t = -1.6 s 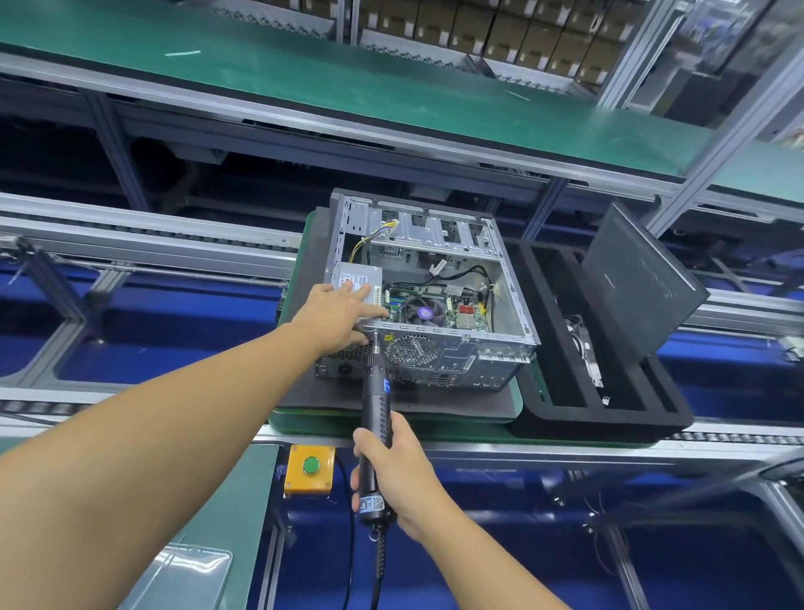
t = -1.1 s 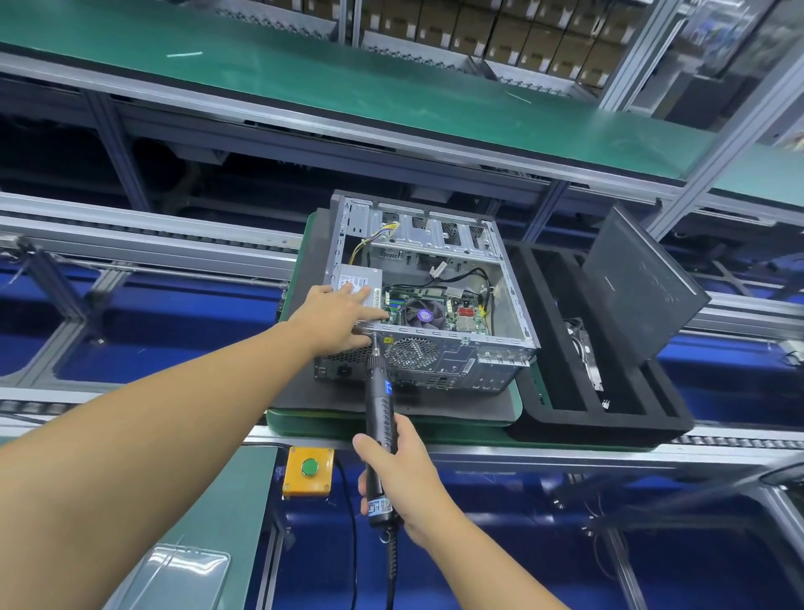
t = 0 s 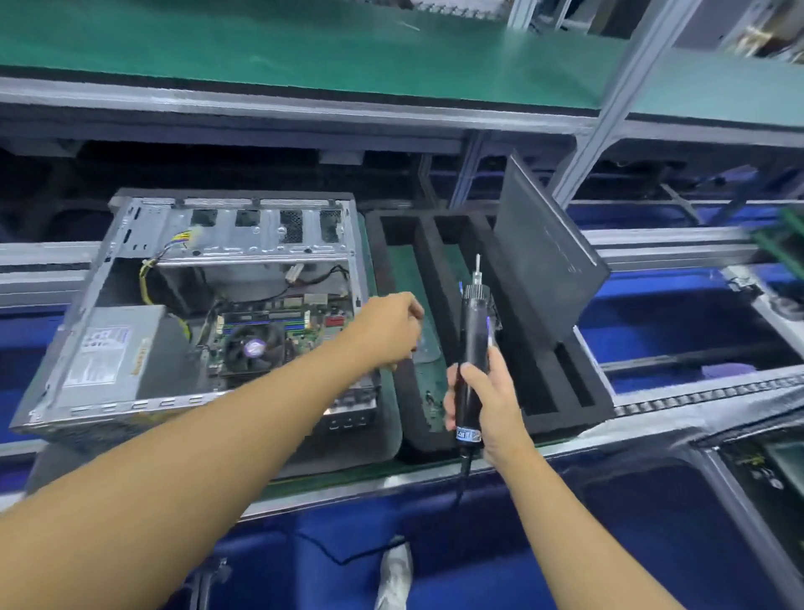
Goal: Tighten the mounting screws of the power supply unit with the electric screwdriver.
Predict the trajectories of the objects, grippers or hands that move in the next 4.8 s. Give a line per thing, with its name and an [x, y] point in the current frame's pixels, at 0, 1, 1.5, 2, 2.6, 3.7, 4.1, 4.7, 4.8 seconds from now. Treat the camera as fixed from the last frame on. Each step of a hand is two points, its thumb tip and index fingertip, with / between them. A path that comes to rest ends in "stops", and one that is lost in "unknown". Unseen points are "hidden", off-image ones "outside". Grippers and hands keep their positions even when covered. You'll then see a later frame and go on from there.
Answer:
black electric screwdriver: [472, 358] [481, 367] [480, 363] [486, 361] [480, 368] [406, 389] [297, 460] [210, 509] [205, 513]
small metal screw: hidden hidden hidden hidden hidden [354, 282] [242, 331] [132, 370] [134, 373]
left hand: [409, 322]/[426, 323] [431, 362]/[430, 359] [421, 383]/[412, 378] [431, 379]/[418, 375] [425, 369]/[433, 368] [346, 285]/[362, 278] [231, 327]/[247, 334] [131, 367]/[151, 372] [131, 374]/[150, 377]
right hand: [454, 371]/[462, 349] [474, 381]/[472, 361] [475, 379]/[473, 363] [480, 377]/[479, 355] [478, 382]/[474, 363] [397, 416]/[389, 386] [284, 495]/[280, 457] [187, 566]/[211, 462] [184, 569]/[199, 475]

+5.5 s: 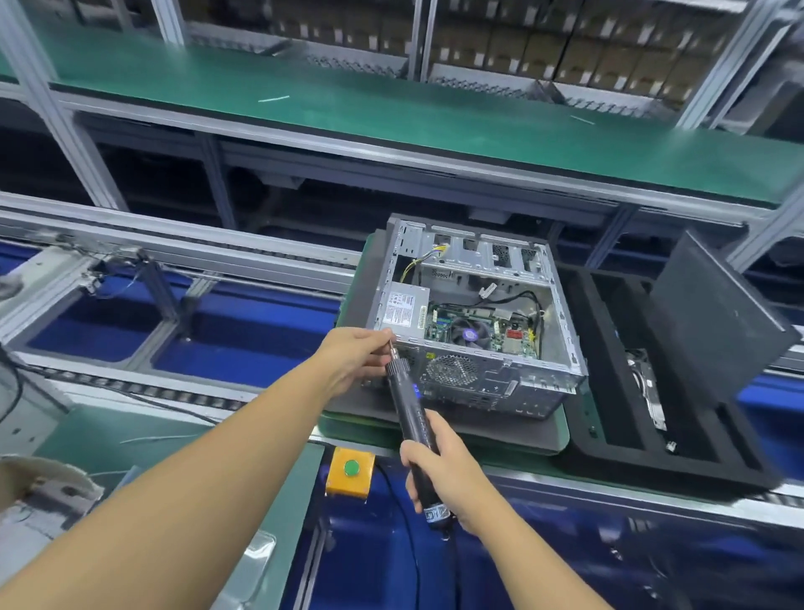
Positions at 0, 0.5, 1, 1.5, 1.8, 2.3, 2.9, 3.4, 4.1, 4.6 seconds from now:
black electric screwdriver: [415, 431] [398, 450] [386, 457] [368, 445] [372, 434] [373, 449] [369, 442] [363, 440] [363, 433] [359, 430]
small metal screw: [391, 340] [379, 360] [376, 365] [367, 353] [371, 346] [379, 362] [378, 359] [377, 357] hidden hidden
left hand: [392, 332]/[396, 342] [378, 350]/[384, 358] [373, 356]/[380, 365] [365, 343]/[372, 351] [368, 339]/[373, 347] [381, 356]/[386, 358] [380, 355]/[384, 357] [377, 349]/[380, 359] [351, 334]/[394, 324] [350, 337]/[395, 325]
right hand: [402, 453]/[403, 419] [379, 474]/[387, 438] [369, 484]/[374, 461] [349, 460]/[356, 439] [354, 452]/[360, 430] [356, 459]/[363, 445] [355, 450]/[361, 427] [343, 445]/[352, 438] [341, 439]/[349, 431] [330, 437]/[346, 421]

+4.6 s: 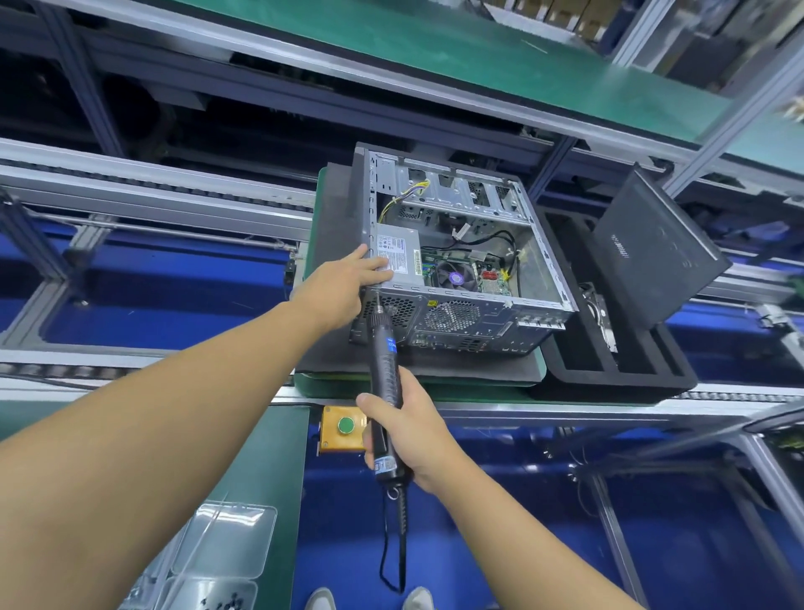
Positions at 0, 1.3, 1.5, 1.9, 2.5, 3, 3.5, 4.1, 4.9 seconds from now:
black electric screwdriver: [386, 387] [385, 389] [396, 387] [442, 370] [630, 321] [645, 321] [632, 323] [631, 318] [652, 314]
left hand: [343, 286]/[391, 270] [338, 288]/[389, 272] [345, 283]/[388, 274] [368, 294]/[392, 279] [566, 257]/[559, 261] [568, 321]/[572, 328] [550, 343]/[552, 348] [575, 307]/[581, 307] [606, 251]/[608, 246]
right hand: [356, 399]/[366, 379] [359, 408]/[369, 388] [375, 406]/[381, 384] [434, 387]/[435, 348] [618, 333]/[628, 299] [635, 323]/[630, 311] [624, 323]/[622, 311] [625, 320]/[617, 303] [649, 324]/[635, 302]

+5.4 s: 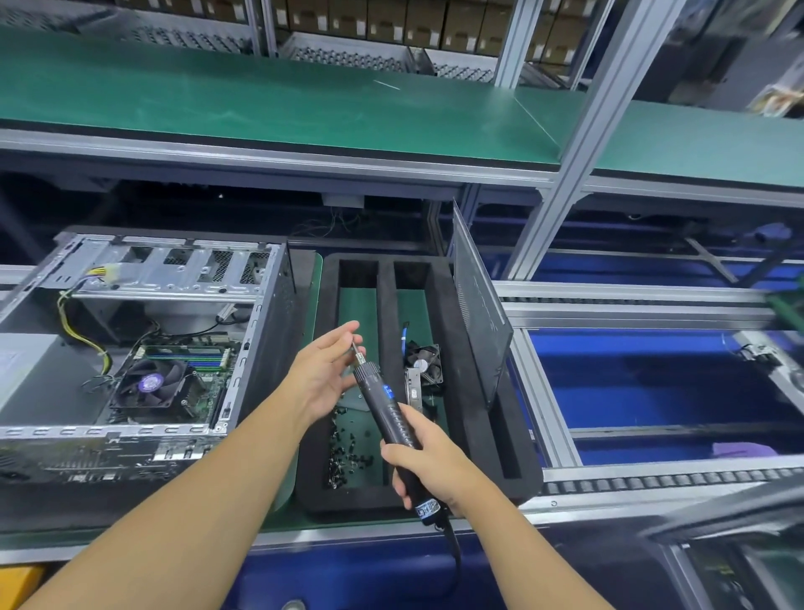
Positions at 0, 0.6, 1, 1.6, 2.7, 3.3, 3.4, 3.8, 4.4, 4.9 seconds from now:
black electric screwdriver: [392, 431] [387, 432] [378, 421] [102, 471] outside outside outside outside outside outside
small metal screw: [352, 340] [347, 339] [338, 325] [71, 331] outside outside outside outside outside outside
left hand: [352, 338]/[361, 325] [346, 340]/[353, 326] [336, 326]/[347, 319] [39, 338]/[63, 338] outside outside/[14, 438] outside/[14, 412] outside stops
right hand: [380, 449]/[375, 410] [374, 454]/[369, 412] [370, 453]/[366, 394] [50, 539]/[106, 416] outside outside outside outside/[12, 596] outside/[19, 585] outside/[20, 582]

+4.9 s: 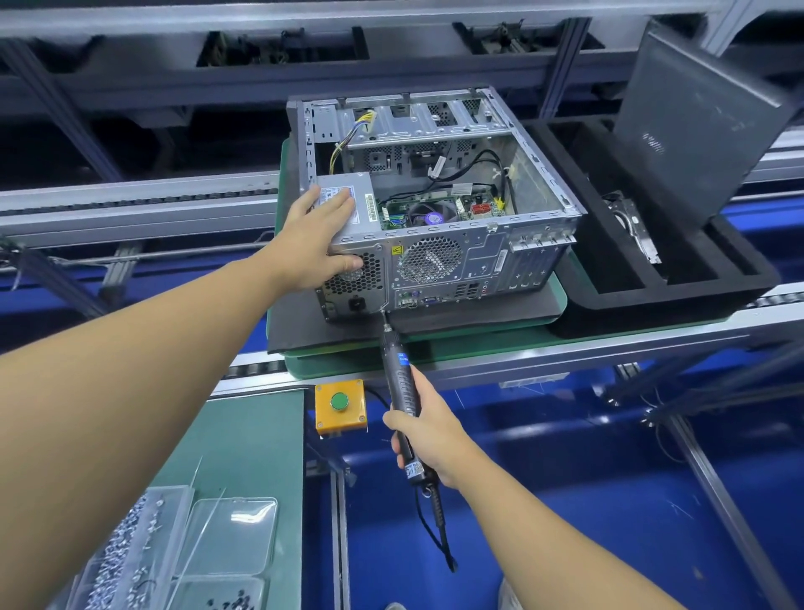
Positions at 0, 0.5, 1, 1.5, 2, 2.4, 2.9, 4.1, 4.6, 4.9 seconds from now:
black electric screwdriver: [403, 395] [404, 401] [530, 340] [698, 261] [647, 251] [658, 246] stops
left hand: [362, 260]/[346, 193] [363, 262]/[347, 194] [499, 192]/[469, 220] [608, 228]/[615, 232] [558, 257]/[569, 263] [554, 260]/[565, 267] [563, 267]/[562, 269] [564, 281]/[568, 282] [570, 278]/[578, 280] [568, 293]/[568, 289]
right hand: [384, 421]/[398, 363] [384, 433]/[393, 373] [517, 362]/[523, 313] [683, 273]/[685, 265] [643, 248]/[635, 233] [648, 242]/[637, 239] [650, 240]/[647, 239] [654, 238]/[640, 241] stops

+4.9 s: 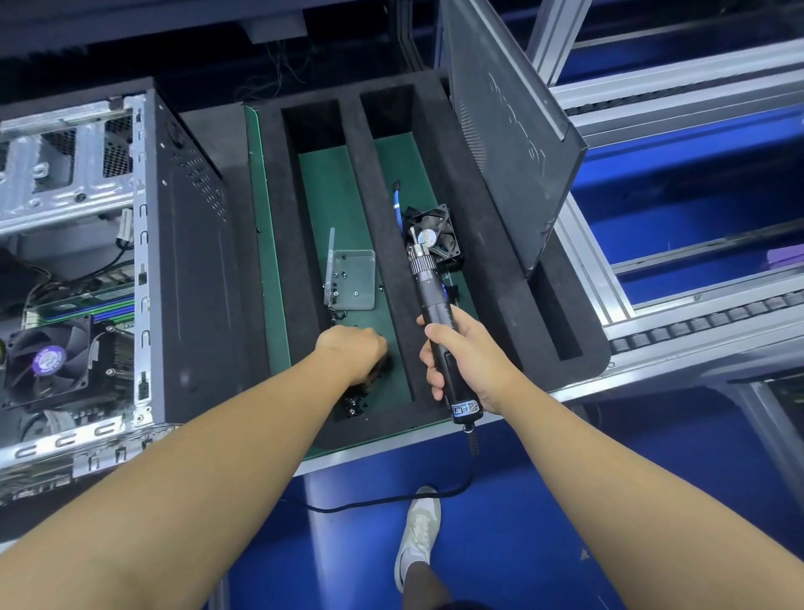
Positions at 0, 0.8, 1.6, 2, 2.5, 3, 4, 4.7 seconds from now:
black electric screwdriver: [441, 327] [397, 380] outside outside outside outside outside outside
small metal screw: hidden [330, 247] outside outside outside outside outside outside
left hand: [358, 374]/[361, 366] [327, 255]/[332, 242] outside/[24, 582] outside outside outside outside outside
right hand: [423, 331]/[416, 327] [373, 399]/[374, 369] outside outside outside outside outside outside

